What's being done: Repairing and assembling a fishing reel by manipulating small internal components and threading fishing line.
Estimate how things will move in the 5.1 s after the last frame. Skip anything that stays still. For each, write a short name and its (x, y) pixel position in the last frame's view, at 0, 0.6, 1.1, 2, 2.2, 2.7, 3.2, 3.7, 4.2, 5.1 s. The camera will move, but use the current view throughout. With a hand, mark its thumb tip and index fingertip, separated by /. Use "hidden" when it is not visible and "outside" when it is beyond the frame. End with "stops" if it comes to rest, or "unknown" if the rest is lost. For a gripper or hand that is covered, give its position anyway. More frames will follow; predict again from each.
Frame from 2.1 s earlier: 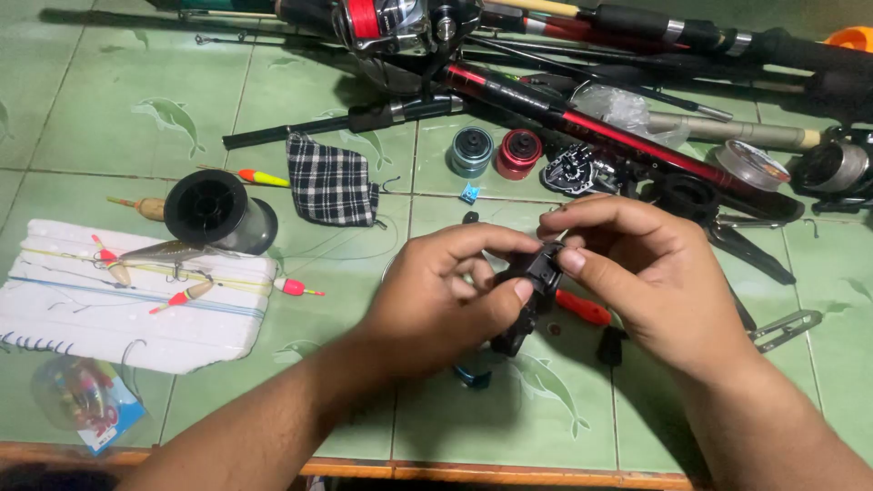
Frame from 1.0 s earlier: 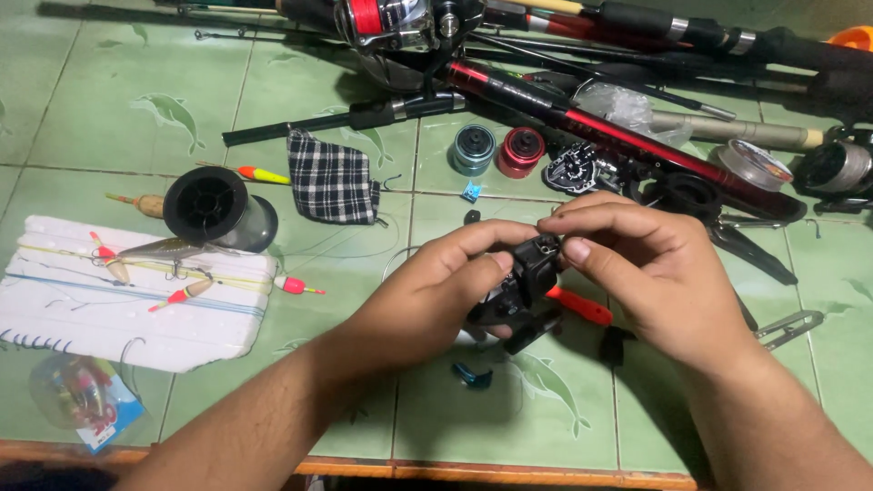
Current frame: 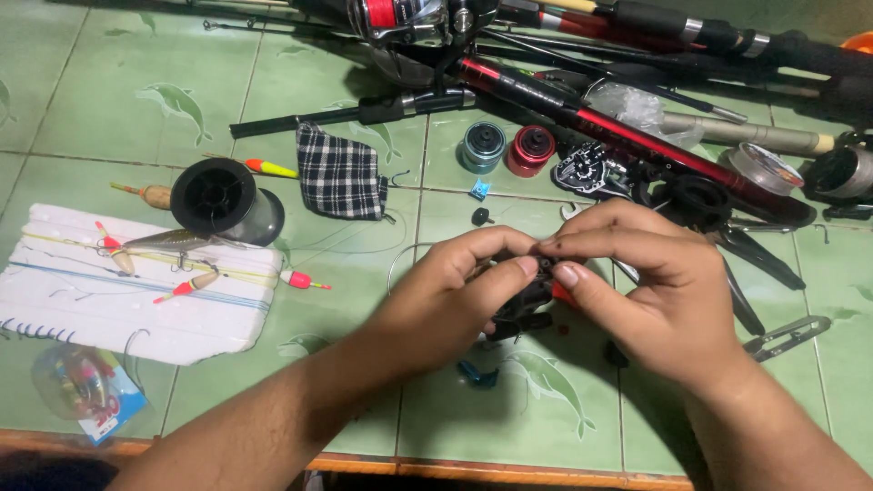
black fishing reel body: (524, 297) (522, 304) (522, 309) (529, 308) (528, 308) (527, 314) (526, 317) (524, 328) (514, 346) (509, 345)
left hand: (527, 269)/(553, 273) (524, 272)/(550, 282) (526, 276)/(558, 283) (531, 289)/(558, 299) (533, 289)/(556, 301) (532, 292)/(550, 303) (533, 293)/(549, 308) (531, 301)/(549, 320) (537, 307)/(548, 337) (529, 305)/(540, 325)
right hand: (565, 278)/(550, 253) (559, 286)/(548, 262) (562, 283)/(554, 271) (568, 288)/(558, 282) (565, 285)/(557, 281) (567, 291)/(555, 286) (568, 294)/(554, 287) (568, 305)/(562, 300) (566, 320)/(561, 312) (560, 317)/(557, 299)

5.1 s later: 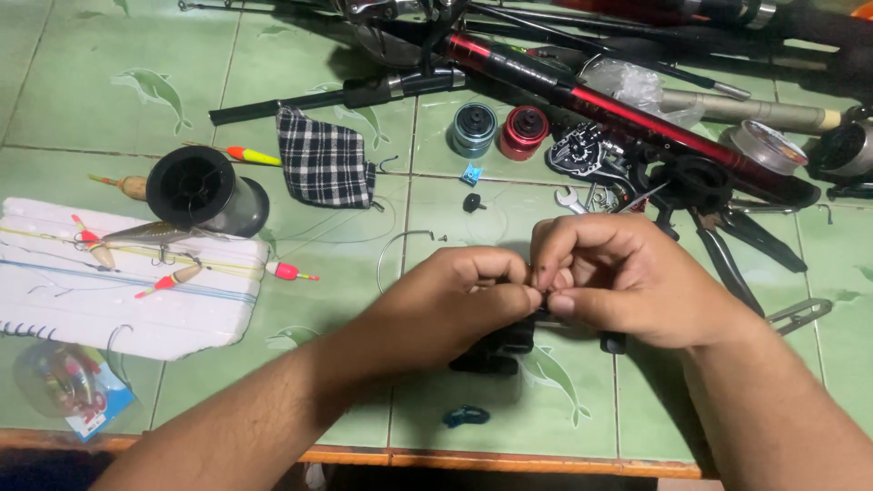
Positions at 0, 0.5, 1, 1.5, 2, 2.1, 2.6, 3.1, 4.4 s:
black fishing reel body: (502, 338) (507, 276) (495, 256) (491, 236) (482, 243) (480, 242) (480, 242) (493, 252) (497, 261)
left hand: (522, 297)/(534, 317) (509, 265)/(526, 260) (481, 227)/(508, 217) (500, 260)/(521, 206) (503, 275)/(519, 207) (501, 273)/(516, 207) (494, 270)/(512, 213) (477, 224)/(514, 217) (492, 232)/(528, 215)
right hand: (555, 309)/(551, 290) (575, 265)/(556, 237) (516, 295)/(522, 223) (514, 287)/(525, 216) (518, 276)/(529, 215) (516, 271)/(527, 212) (525, 267)/(527, 219) (523, 269)/(527, 221) (533, 263)/(536, 215)

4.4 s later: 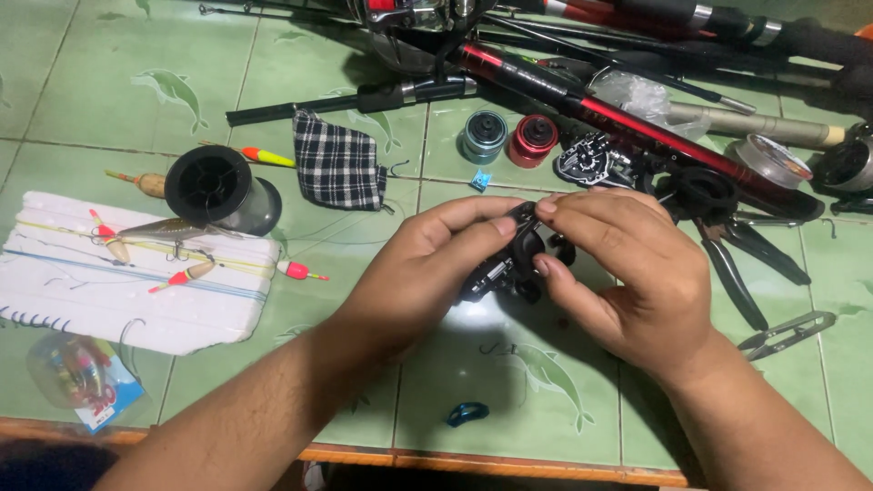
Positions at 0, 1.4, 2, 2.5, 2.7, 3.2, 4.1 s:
left hand: (502, 230)/(538, 215) (507, 242)/(543, 215) (501, 251)/(537, 220) (499, 254)/(531, 227) (502, 254)/(538, 231) (514, 268)/(539, 236) (519, 271)/(545, 251)
right hand: (541, 261)/(546, 214) (539, 262)/(545, 214) (539, 266)/(545, 216) (538, 269)/(542, 221) (537, 272)/(540, 222) (557, 260)/(554, 234) (561, 265)/(563, 247)

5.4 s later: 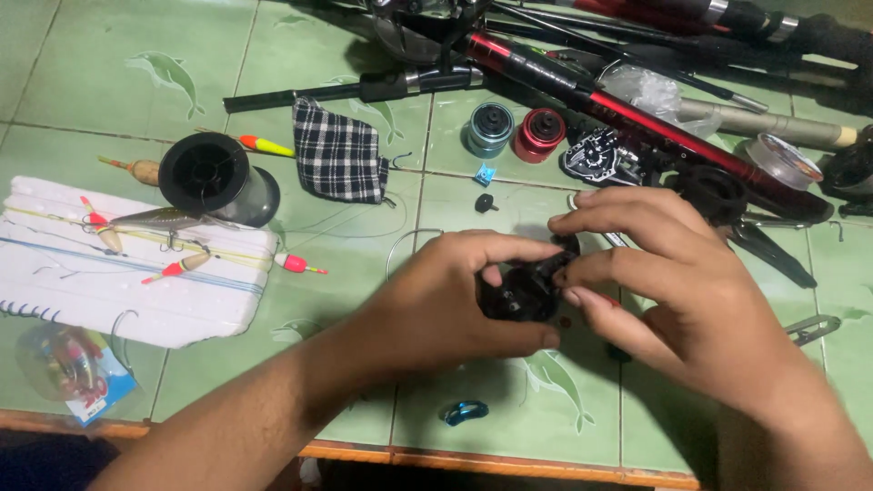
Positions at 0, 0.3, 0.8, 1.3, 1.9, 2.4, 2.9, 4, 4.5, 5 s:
left hand: (540, 351)/(558, 272) (542, 339)/(561, 297) (537, 334)/(551, 291) (544, 332)/(550, 293) (535, 324)/(551, 285) (537, 315)/(557, 250) (536, 313)/(564, 241) (533, 326)/(569, 270) (530, 326)/(571, 262) (540, 324)/(575, 258)
right hand: (573, 305)/(573, 286) (577, 327)/(571, 310) (573, 345)/(558, 301) (568, 326)/(570, 310) (581, 328)/(568, 290) (624, 303)/(607, 242) (598, 285)/(607, 263) (591, 312)/(594, 291) (594, 314)/(602, 299) (588, 316)/(601, 286)

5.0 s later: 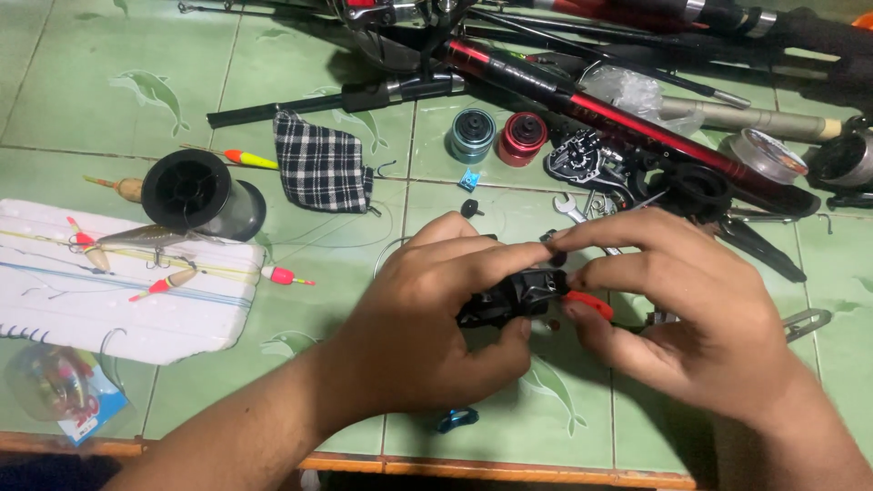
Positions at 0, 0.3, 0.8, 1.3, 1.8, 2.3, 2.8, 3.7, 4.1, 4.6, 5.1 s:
black fishing reel body: (507, 297) (507, 303) (508, 299) (527, 291) (540, 303) (521, 304) (479, 281) (467, 255) (463, 251) (452, 238) (476, 247)
small black bail arm piece: hidden hidden hidden hidden hidden hidden hidden (515, 292) (515, 292) (517, 292) (536, 291)
left hand: (520, 326)/(549, 259) (521, 331)/(550, 267) (520, 329)/(545, 267) (529, 330)/(558, 236) (538, 338)/(557, 296) (527, 340)/(549, 292) (504, 303)/(518, 253) (461, 251)/(484, 207) (457, 231)/(476, 197) (463, 215)/(470, 185) (515, 271)/(511, 209)
right hand: (570, 316)/(580, 286) (555, 336)/(549, 295) (557, 328)/(549, 291) (575, 314)/(577, 257) (611, 297)/(599, 242) (640, 264)/(627, 220) (567, 267)/(550, 227) (546, 259)/(548, 238) (562, 263)/(547, 240) (547, 303)/(533, 264) (549, 319)/(552, 279)

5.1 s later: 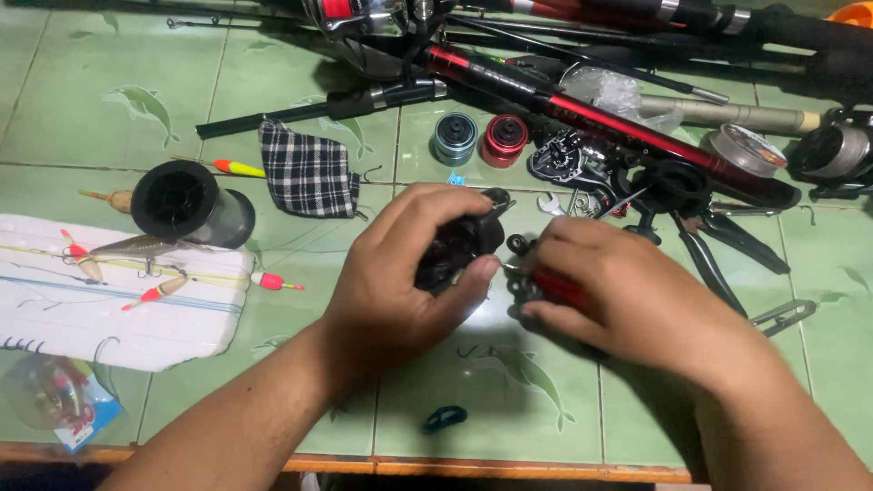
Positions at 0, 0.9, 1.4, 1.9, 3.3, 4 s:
black fishing reel body: (457, 245) (460, 213) (463, 215) (454, 212) stops
small black bail arm piece: (522, 289) hidden hidden hidden (426, 158) (457, 185)
left hand: (493, 267)/(486, 208) (457, 239)/(477, 203) (460, 243)/(484, 171) (471, 253)/(475, 148) (420, 184)/(416, 146) (441, 211)/(440, 177)
right hand: (536, 316)/(538, 278) (542, 268)/(536, 238) (542, 265)/(526, 235) (543, 259)/(535, 239) (391, 316)/(382, 302) (587, 213)/(558, 225)

